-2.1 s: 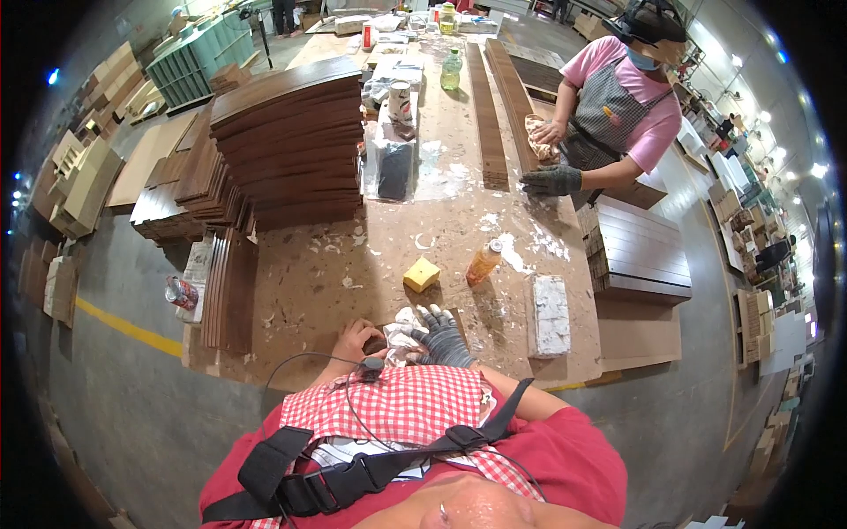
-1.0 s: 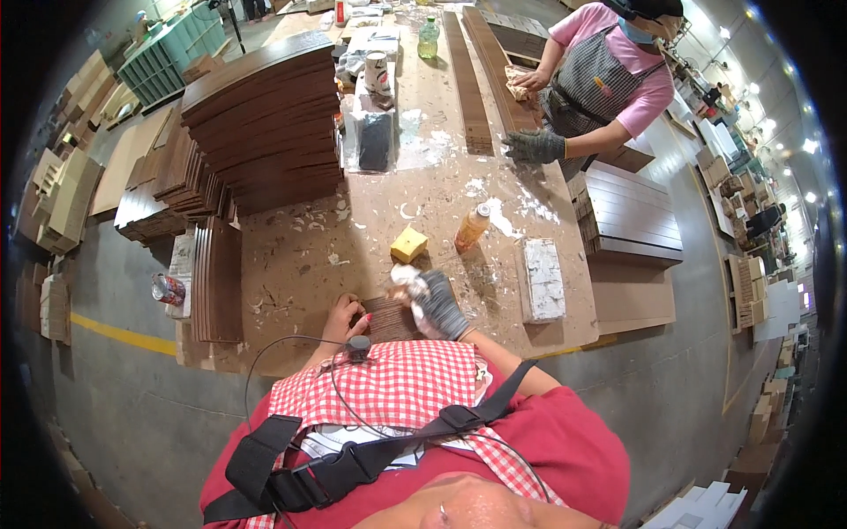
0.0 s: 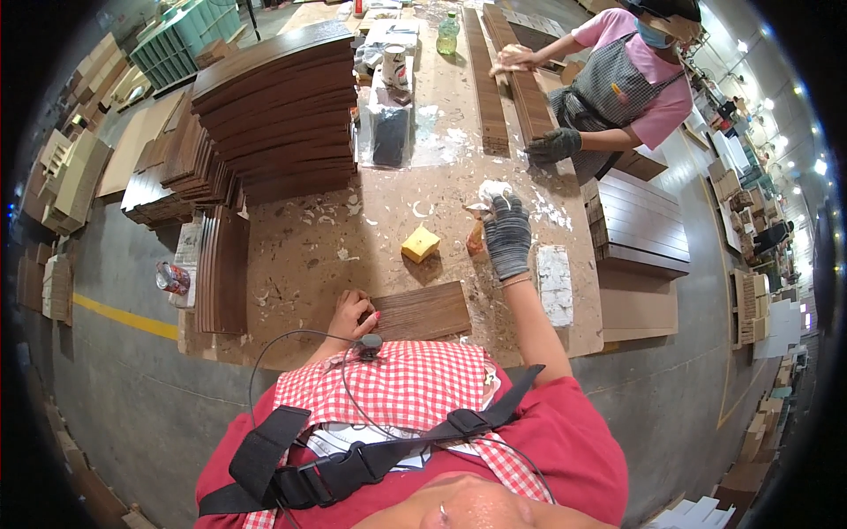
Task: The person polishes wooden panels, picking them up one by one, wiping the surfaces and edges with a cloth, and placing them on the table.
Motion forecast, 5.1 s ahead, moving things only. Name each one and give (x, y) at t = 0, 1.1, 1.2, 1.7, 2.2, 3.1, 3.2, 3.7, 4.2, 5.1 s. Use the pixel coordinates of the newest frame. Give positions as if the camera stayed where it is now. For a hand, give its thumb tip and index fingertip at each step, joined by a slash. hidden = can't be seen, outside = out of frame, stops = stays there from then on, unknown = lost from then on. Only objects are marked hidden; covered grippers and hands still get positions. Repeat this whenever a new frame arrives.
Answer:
white stained cloth: (492, 196) (484, 217) (483, 215) (485, 213) (484, 215) (484, 212) (486, 211) (489, 211) (486, 213) (551, 257)
plastic bottle of orange liquid: (476, 238) (476, 239) (475, 239) (476, 239) (477, 240) (476, 237) (477, 238) (477, 238) (477, 238) (561, 216)
right hand: (488, 216)/(494, 199) (484, 220)/(496, 201) (482, 223)/(495, 204) (484, 221)/(493, 199) (486, 222)/(494, 200) (486, 223)/(495, 202) (487, 219)/(496, 198) (489, 221)/(492, 201) (487, 222)/(491, 202) (542, 240)/(536, 235)

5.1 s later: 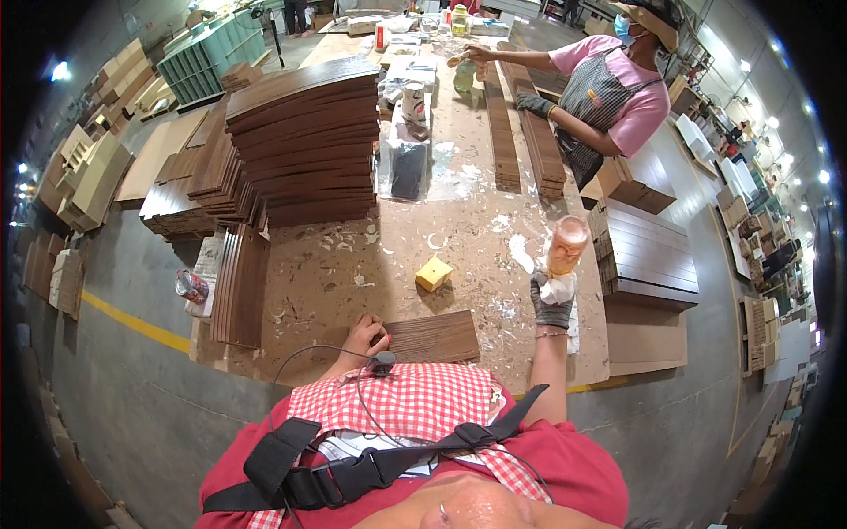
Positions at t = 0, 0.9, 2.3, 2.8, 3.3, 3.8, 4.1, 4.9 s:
white stained cloth: (557, 287) (523, 269) (543, 275) (567, 293) (534, 265) (553, 271) (575, 285) (520, 250)
plastic bottle of orange liquid: (566, 247) (491, 281) (504, 268) (575, 250) (498, 277) (518, 254) (590, 244) (505, 270)
left hand: (388, 341)/(381, 337) (387, 341)/(380, 337) (387, 341)/(380, 337) (386, 342)/(380, 338) (388, 342)/(380, 338) (387, 342)/(380, 338) (388, 342)/(381, 338) (373, 354)/(372, 334)
right hand: (548, 271)/(543, 267) (530, 261)/(534, 254) (557, 253)/(557, 239) (567, 257)/(559, 241) (540, 257)/(551, 245) (571, 249)/(576, 240) (569, 266)/(568, 248) (525, 258)/(531, 246)

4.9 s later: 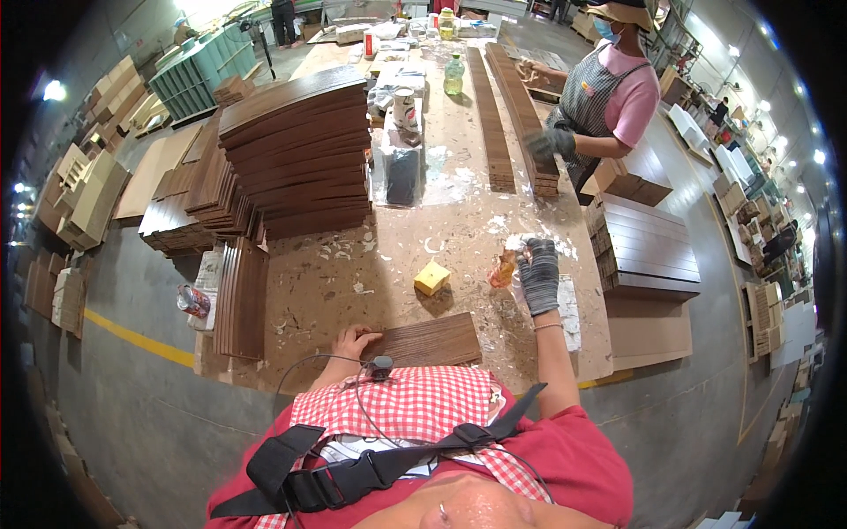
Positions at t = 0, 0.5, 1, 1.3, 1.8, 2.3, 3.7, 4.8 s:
white stained cloth: (517, 249) (519, 254) (521, 249) (532, 242) (487, 274) (439, 319) (431, 326) (379, 311)
short brown wooden panel: (426, 343) (426, 343) (426, 343) (421, 344) (422, 350) (401, 356) (395, 356) (420, 353)
left hand: (375, 359)/(374, 339) (363, 363)/(361, 340) (363, 358)/(359, 332) (362, 356)/(357, 327) (372, 367)/(360, 311) (356, 327)/(336, 304) (357, 313)/(386, 324) (369, 357)/(382, 335)
right hand: (523, 257)/(528, 244) (521, 262)/(527, 247) (524, 257)/(530, 242) (537, 250)/(544, 238) (488, 279)/(501, 261) (442, 322)/(448, 304) (422, 340)/(437, 317) (373, 332)/(376, 307)

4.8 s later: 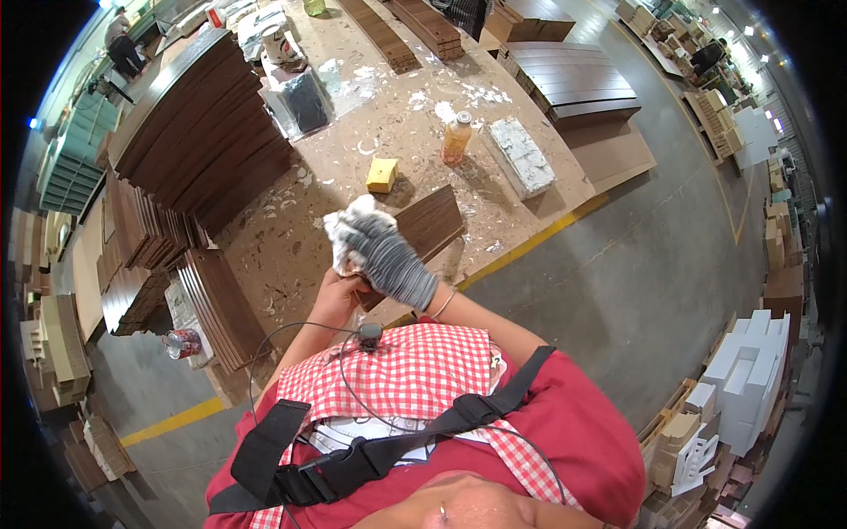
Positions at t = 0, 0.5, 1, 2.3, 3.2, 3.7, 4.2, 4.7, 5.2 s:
white stained cloth: (349, 230) (432, 209) (477, 191) (448, 211) (475, 211) (474, 210) (475, 211) (484, 212) (481, 201)
short brown wooden panel: (416, 235) (395, 262) (415, 242) (410, 246) (429, 238) (428, 237) (427, 237) (426, 241) (406, 240)
left hand: (365, 280)/(365, 253) (366, 290)/(372, 272) (361, 273)/(364, 226) (368, 267)/(368, 204) (405, 239)/(406, 220) (402, 238)/(402, 227) (397, 240)/(394, 242) (400, 255)/(397, 246) (356, 231)/(359, 234)
right hand: (355, 254)/(345, 228) (439, 208)/(435, 199) (487, 176)/(486, 169) (450, 218)/(454, 205) (472, 219)/(483, 200) (475, 215)/(483, 201) (481, 215)/(484, 200) (488, 211)/(489, 199) (480, 204)/(487, 190)

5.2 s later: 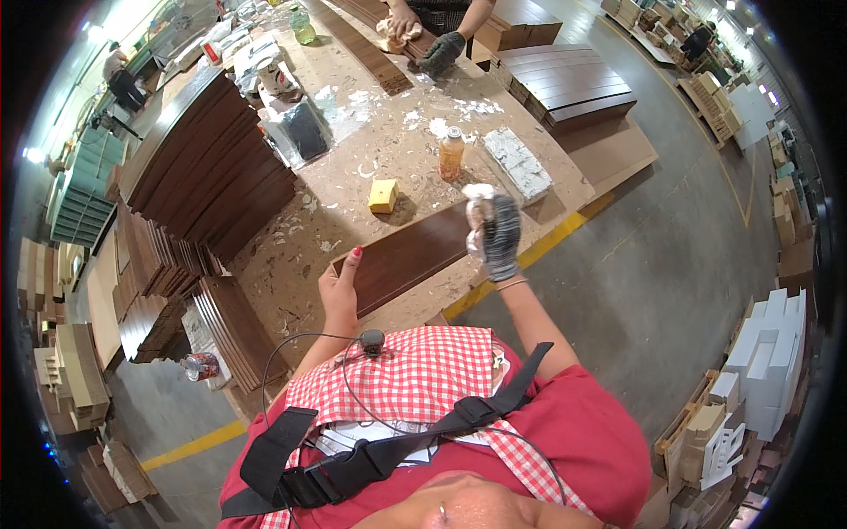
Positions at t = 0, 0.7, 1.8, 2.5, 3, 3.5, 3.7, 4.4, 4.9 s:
white stained cloth: (476, 214) (478, 210) (422, 261) (433, 271) (424, 256) (336, 254) (370, 228) (364, 229) (445, 175)
short brown wooden panel: (408, 258) (390, 247) (370, 206) (397, 215) (365, 239) (406, 250) (381, 247) (361, 228) (318, 256)
left hand: (357, 252)/(361, 256) (311, 261)/(333, 261) (330, 271)/(344, 256) (369, 295)/(345, 248) (368, 277)/(367, 264) (339, 267)/(352, 265) (322, 270)/(340, 264) (313, 263)/(330, 255) (297, 279)/(317, 267)
right hand: (476, 217)/(481, 203) (484, 187)/(477, 191) (420, 244)/(417, 223) (437, 239)/(431, 231) (430, 238)/(429, 225) (352, 268)/(345, 233) (377, 246)/(376, 211) (384, 255)/(373, 231) (456, 185)/(453, 176)

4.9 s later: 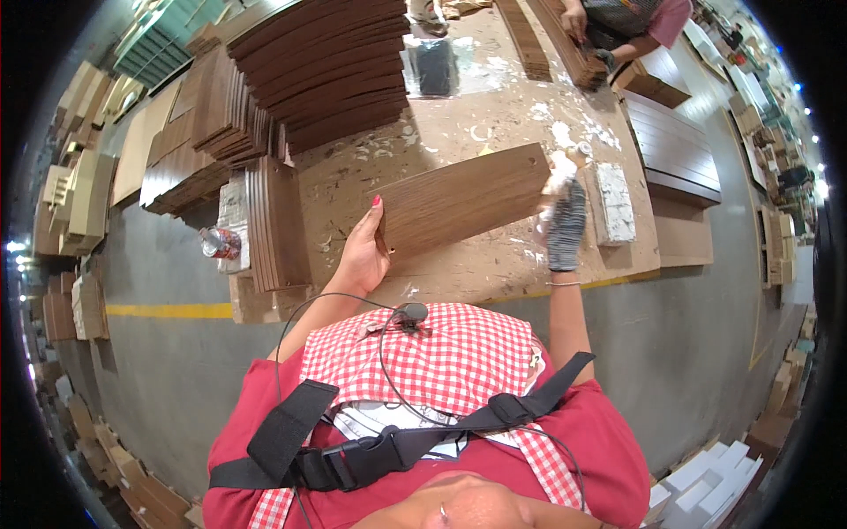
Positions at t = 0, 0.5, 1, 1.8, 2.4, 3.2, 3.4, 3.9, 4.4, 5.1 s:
white stained cloth: (557, 179) (543, 189) (429, 234) (448, 229) (563, 202) (513, 210) (454, 222) (395, 271) stops
short brown wooden panel: (459, 200) (427, 201) (402, 259) (381, 266) (463, 262) (450, 262) (424, 260) stops
red and silver open can: (221, 243) (221, 243) (221, 243) (221, 243) (221, 243) (221, 243) (221, 243) (226, 246) (223, 206) (226, 215)
small brown scraper strip: hidden hidden hidden hidden hidden hidden (207, 236) (207, 236) (227, 178) (406, 192)
left hand: (374, 203)/(398, 200) (357, 235)/(352, 217) (359, 213)/(369, 221) (345, 282)/(347, 296) (418, 244)/(406, 255) (418, 248)/(407, 234) (331, 241)/(323, 239) (243, 248)/(208, 253) (244, 216)/(212, 204) (239, 256)/(226, 250)
right hand: (561, 192)/(561, 182) (553, 184)/(549, 176) (438, 246)/(433, 217) (460, 214)/(442, 212) (575, 194)/(569, 189) (524, 203)/(523, 198) (465, 228)/(462, 215) (350, 228)/(339, 210) (228, 198)/(231, 188) (422, 205)/(413, 193)

